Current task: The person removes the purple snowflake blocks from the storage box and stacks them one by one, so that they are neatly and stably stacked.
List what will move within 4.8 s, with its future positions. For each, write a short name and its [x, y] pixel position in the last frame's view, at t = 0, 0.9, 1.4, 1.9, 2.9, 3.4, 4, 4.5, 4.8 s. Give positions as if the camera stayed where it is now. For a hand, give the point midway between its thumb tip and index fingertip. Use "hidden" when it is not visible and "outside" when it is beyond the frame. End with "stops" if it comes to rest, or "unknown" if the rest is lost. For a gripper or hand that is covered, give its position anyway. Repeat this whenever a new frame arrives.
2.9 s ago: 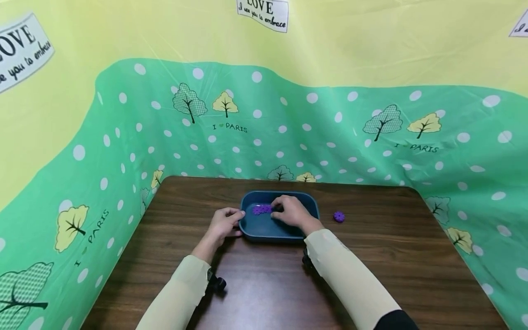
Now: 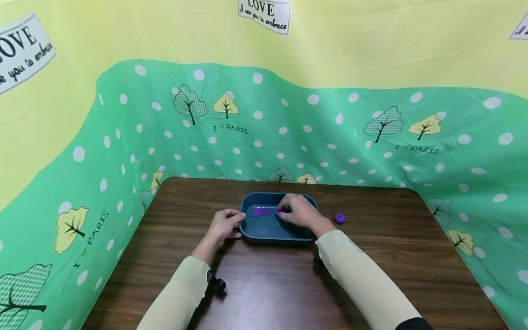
purple snowflake block: [279, 212] [299, 203] [319, 205] [333, 210] [338, 215] stops
right hand: [286, 214] [308, 206] [328, 207] [343, 213] [349, 219] [348, 215] [326, 205] [301, 206] [288, 208]

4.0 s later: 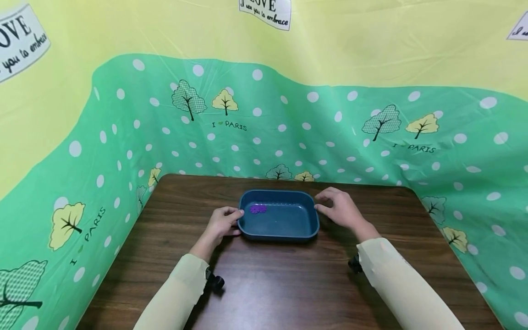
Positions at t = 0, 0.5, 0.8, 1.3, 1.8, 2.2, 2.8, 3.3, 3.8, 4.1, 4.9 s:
purple snowflake block: [262, 209] [262, 209] [262, 209] [262, 209] [262, 209] [263, 210] [263, 211] [263, 211] [267, 207] [273, 205] [302, 200]
right hand: [324, 203] [299, 203] [286, 206] [272, 210] [270, 212] [271, 215] [270, 215] [271, 212] [276, 209] [282, 207] [312, 203]

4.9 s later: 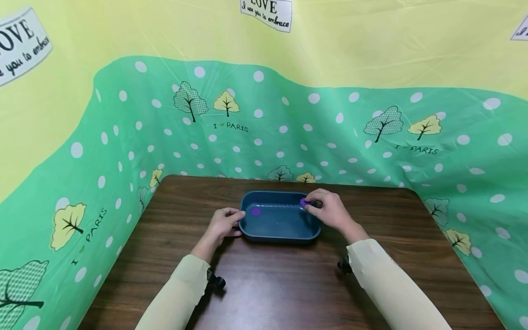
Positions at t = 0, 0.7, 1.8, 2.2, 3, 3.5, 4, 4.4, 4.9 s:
purple snowflake block: [304, 202] [328, 209] [338, 214] [338, 214] hidden hidden [339, 215] stops
right hand: [313, 205] [339, 212] [349, 218] [350, 218] [329, 204] [302, 202] [279, 209] [270, 211] [266, 213]

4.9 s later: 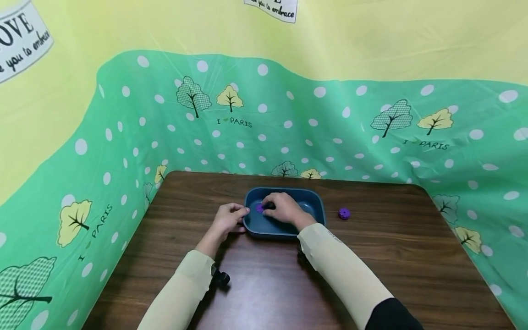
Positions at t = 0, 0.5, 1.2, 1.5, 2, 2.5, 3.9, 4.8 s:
purple snowflake block: [260, 208] [260, 208] [263, 212] [263, 212] [267, 212] [273, 208] [315, 203] [341, 208]
right hand: [270, 209] [269, 214] [268, 215] [269, 215] [274, 214] [281, 210] [325, 205] [351, 212]

